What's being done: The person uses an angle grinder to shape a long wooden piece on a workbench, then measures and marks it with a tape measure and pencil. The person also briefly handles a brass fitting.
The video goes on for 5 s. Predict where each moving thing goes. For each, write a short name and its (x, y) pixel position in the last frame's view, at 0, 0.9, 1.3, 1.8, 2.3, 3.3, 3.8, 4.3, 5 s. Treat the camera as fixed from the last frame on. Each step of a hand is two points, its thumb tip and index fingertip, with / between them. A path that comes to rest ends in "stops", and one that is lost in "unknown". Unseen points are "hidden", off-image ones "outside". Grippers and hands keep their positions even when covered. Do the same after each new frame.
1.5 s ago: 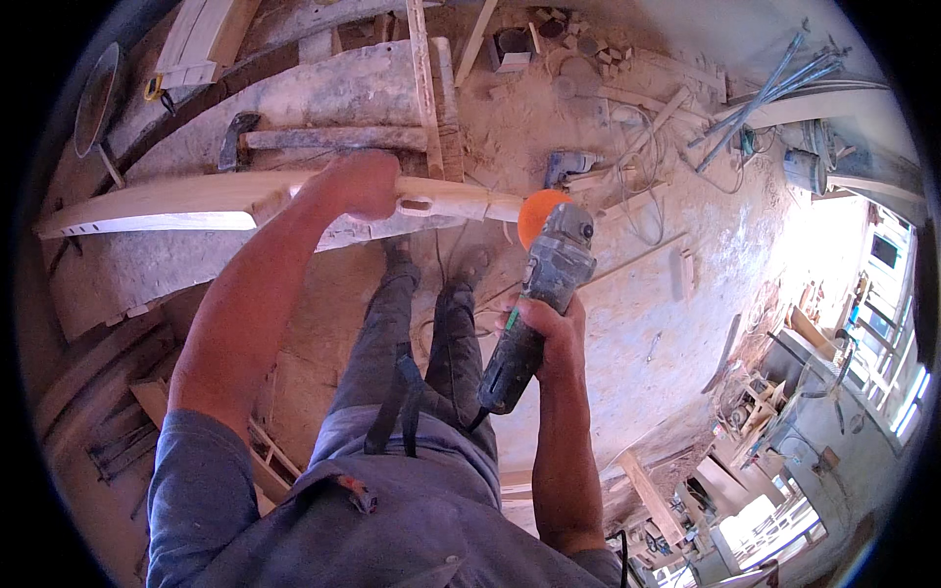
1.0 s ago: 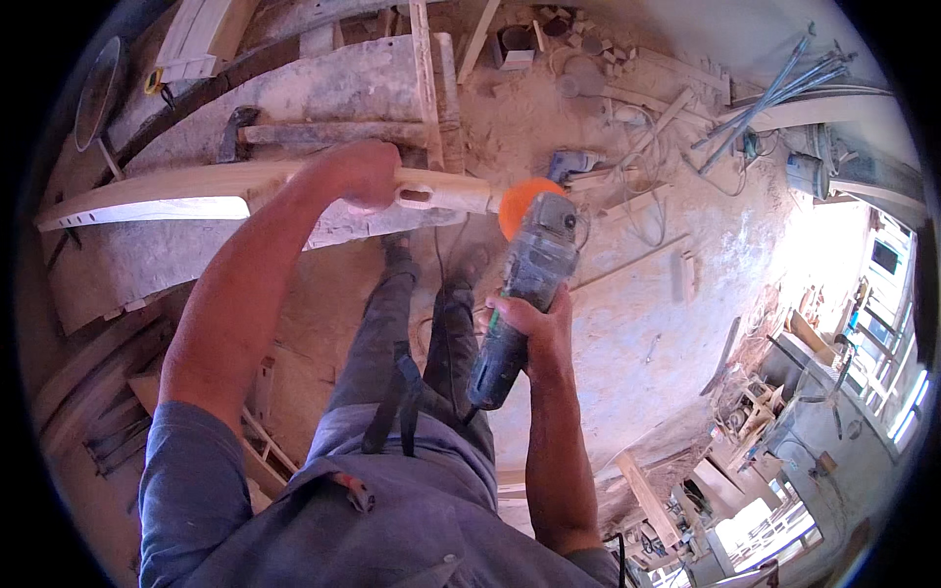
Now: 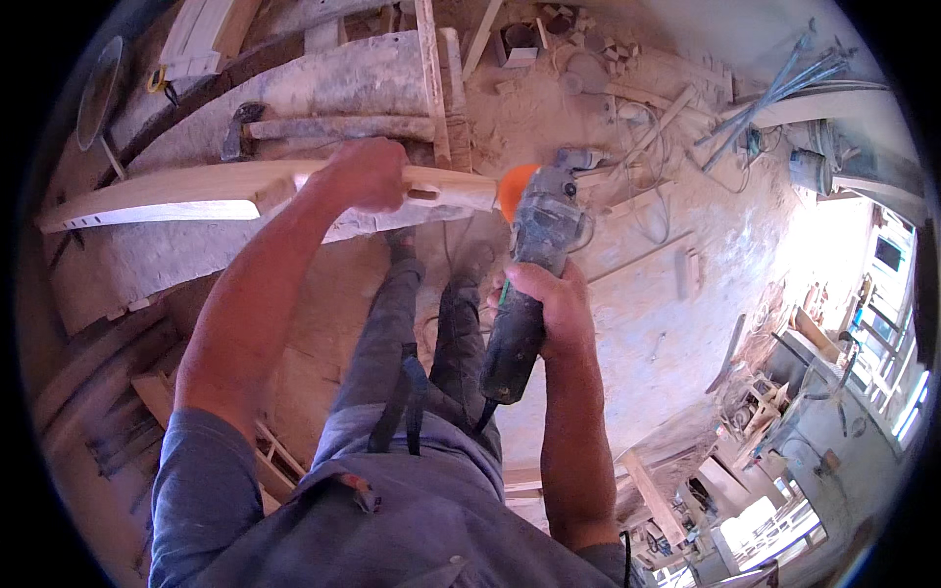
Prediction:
left hand: (379, 193)/(383, 183) (374, 193)/(379, 183) (378, 190)/(380, 183) (378, 190)/(384, 181) (379, 194)/(384, 186) (385, 210)/(389, 194) (384, 214)/(392, 193) (382, 211)/(390, 191) (390, 204)/(391, 185)
right hand: (517, 269)/(517, 259) (502, 296)/(511, 273) (497, 299)/(507, 277) (497, 297)/(508, 275) (527, 274)/(529, 260) (510, 285)/(514, 269) (511, 289)/(516, 272) (525, 286)/(528, 268) (519, 288)/(524, 263)

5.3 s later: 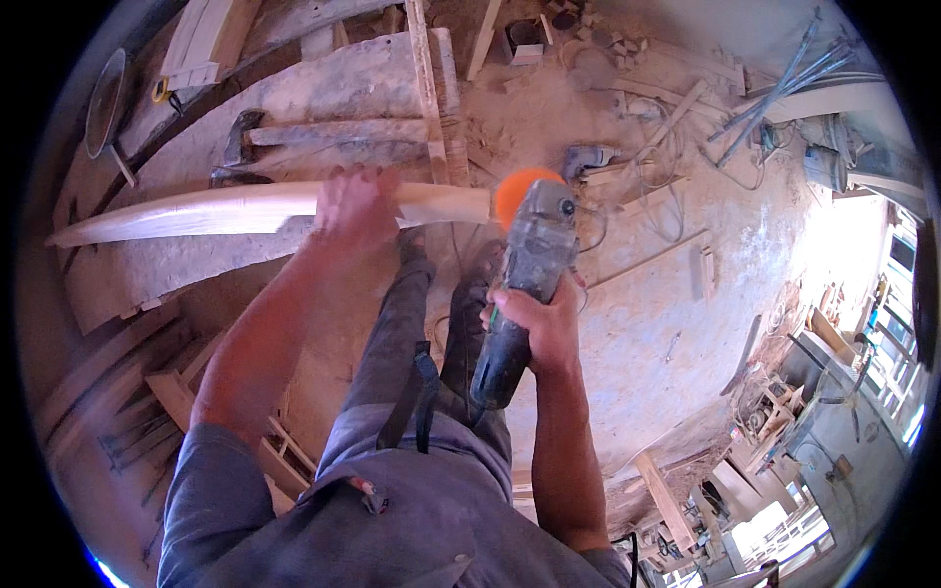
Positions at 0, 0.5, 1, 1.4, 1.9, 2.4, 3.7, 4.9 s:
long shaped wooden piece: (276, 206) (273, 220) (271, 230) (266, 213) (263, 218) (263, 220) (271, 227) (271, 223)
angle grinder with orange disc: (525, 287) (521, 307) (544, 336) (538, 320) (540, 300) (545, 306) (534, 331) (535, 308)
left hand: (388, 207)/(387, 189) (384, 212)/(387, 194) (374, 238)/(382, 218) (375, 213)/(382, 201) (380, 218)/(385, 205) (383, 225)/(386, 205) (382, 238)/(389, 220) (393, 227)/(396, 199)
right hand: (504, 296)/(512, 268) (499, 318)/(513, 291) (521, 352)/(533, 324) (508, 340)/(517, 318) (513, 317)/(526, 288) (517, 324)/(531, 293) (511, 351)/(520, 322) (510, 324)/(520, 296)

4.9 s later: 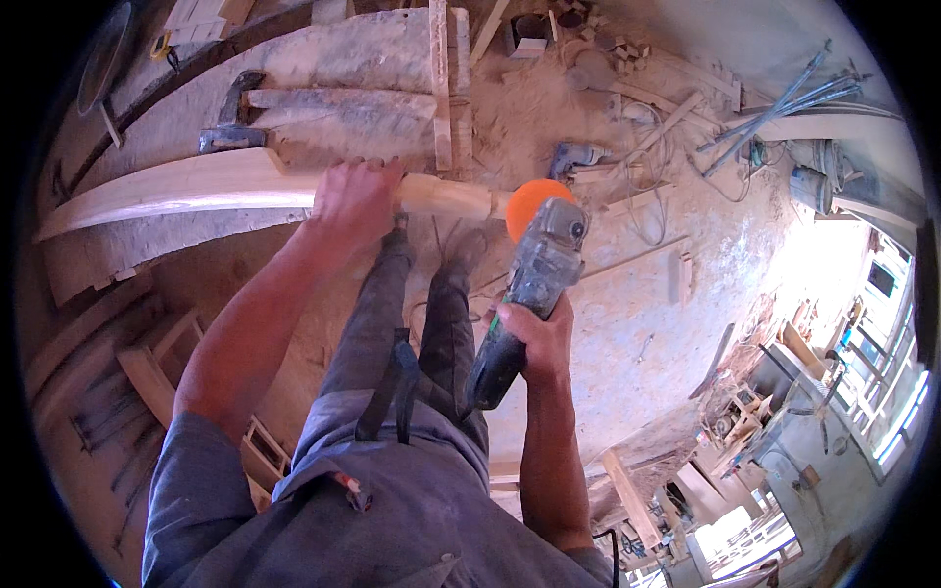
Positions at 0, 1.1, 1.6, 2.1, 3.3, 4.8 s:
long shaped wooden piece: (271, 182) (263, 190) (263, 193) (254, 203) (203, 275) (144, 169)
angle grinder with orange disc: (529, 295) (533, 289) (526, 286) (559, 292) (617, 371) outside
left hand: (386, 204)/(392, 175) (382, 213)/(386, 195) (385, 215)/(389, 199) (385, 219)/(394, 196) (588, 313)/(593, 338) (331, 171)/(316, 146)
right hand: (504, 310)/(514, 283) (510, 302)/(521, 276) (505, 293)/(512, 272) (558, 276)/(552, 269) (624, 386)/(590, 335) (421, 12)/outside

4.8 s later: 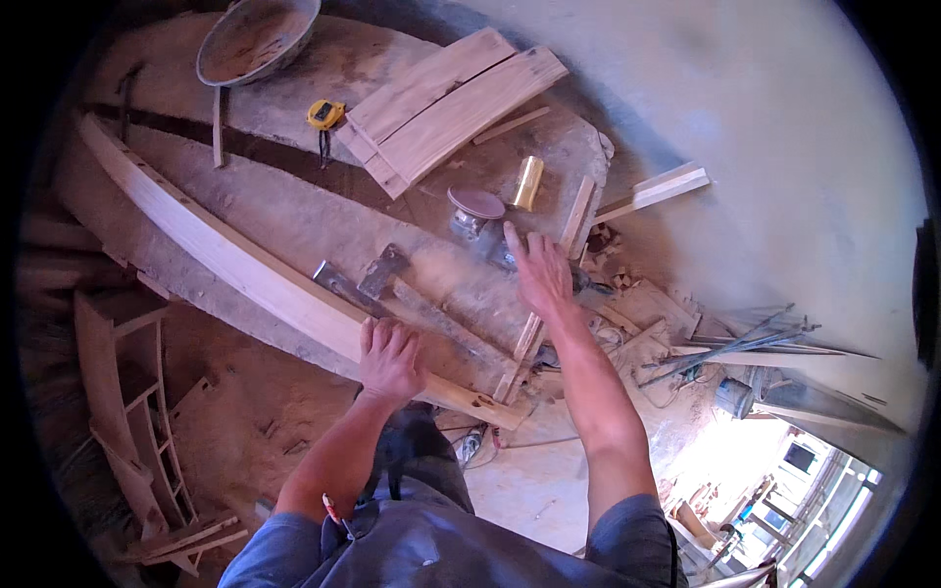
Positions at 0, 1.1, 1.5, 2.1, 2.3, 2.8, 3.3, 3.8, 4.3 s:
long shaped wooden piece: (316, 320) (333, 319) (415, 386) (448, 402) (450, 401) (452, 400) (455, 401) (448, 395) (452, 394)
brass sleeve fitting: (526, 182) (551, 230) (577, 425) (531, 419) (531, 420) (523, 416) (510, 410) (501, 408) (499, 406)
left hand: (418, 360)/(414, 336) (414, 360)/(414, 338) (406, 337)/(407, 319) (418, 335)/(415, 318) stops
right hand: (528, 270)/(510, 224) (560, 244)/(552, 223) (593, 427)/(590, 416) (540, 422)/(540, 415) (541, 421)/(539, 414) (541, 417)/(541, 405) (558, 401)/(549, 382) (508, 421)/(518, 401) (514, 432)/(509, 420)

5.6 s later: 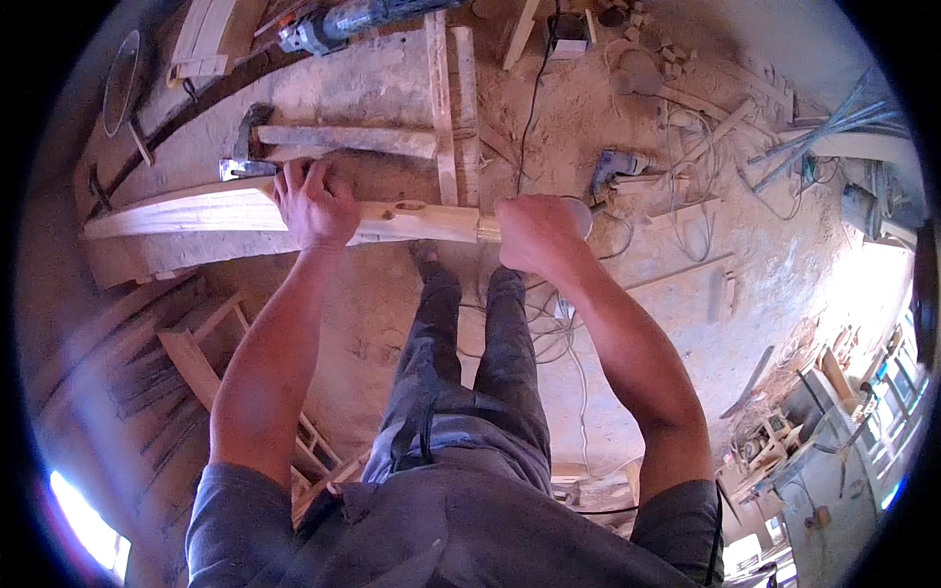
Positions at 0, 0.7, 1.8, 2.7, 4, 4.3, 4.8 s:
long shaped wooden piece: (263, 209) (263, 208) (259, 211) (262, 214) (312, 247) (277, 215) (300, 221)
brass sleeve fitting: (500, 228) (623, 212) (340, 99) (324, 108) (324, 108) (324, 108) (343, 96)
left hand: (333, 179)/(329, 164) (330, 180)/(328, 164) (357, 190)/(345, 169) (359, 189)/(346, 174) (243, 244)/(251, 231) (246, 228)/(243, 227) (293, 173)/(264, 153)
right hand: (519, 242)/(516, 230) (596, 230)/(615, 205) (415, 93)/(412, 51) (515, 211)/(513, 214) (615, 243)/(610, 250) (548, 182)/(551, 175) (412, 109)/(399, 76)

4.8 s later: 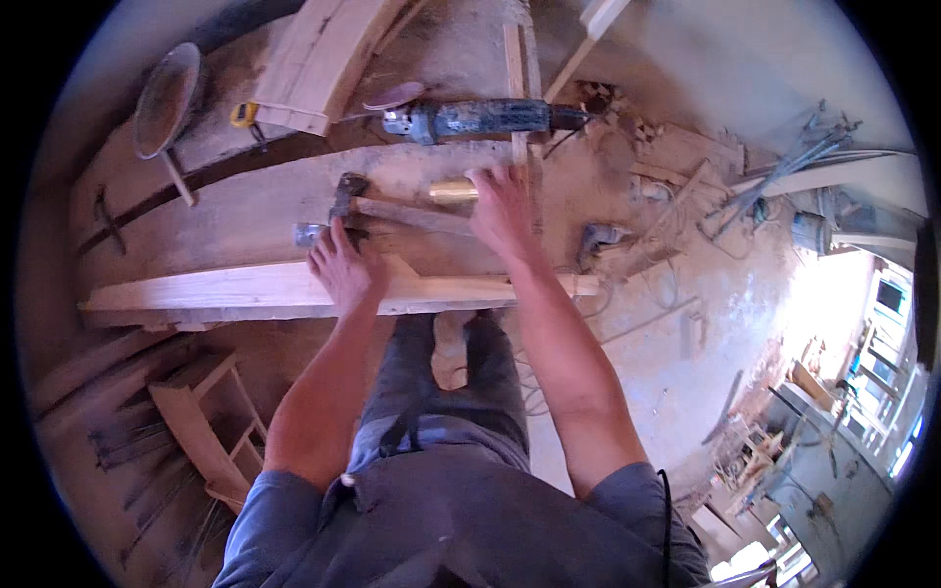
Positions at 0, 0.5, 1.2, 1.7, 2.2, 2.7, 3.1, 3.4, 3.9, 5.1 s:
long shaped wooden piece: (365, 288) (342, 291) (356, 284) (344, 281) stops
brass sleeve fitting: (457, 191) (614, 299) (591, 284) (573, 279) (595, 281) (649, 295) (612, 282) (599, 280) (585, 279) (612, 279)
left hand: (358, 244)/(329, 221) (348, 246)/(322, 220) (332, 239)/(309, 214) (319, 237)/(299, 212) (322, 239)/(301, 213) (324, 240)/(303, 215) (324, 240)/(304, 214) (325, 241)/(306, 214) (323, 241)/(303, 216) (372, 247)/(345, 220)
right hand: (477, 201)/(470, 173) (626, 308)/(627, 284) (589, 281)/(607, 250) (591, 250)/(579, 239) (591, 274)/(589, 264) (655, 292)/(650, 286) (616, 277)/(616, 270) (599, 269)/(606, 268) (579, 269)/(587, 269) (637, 261)/(629, 260)

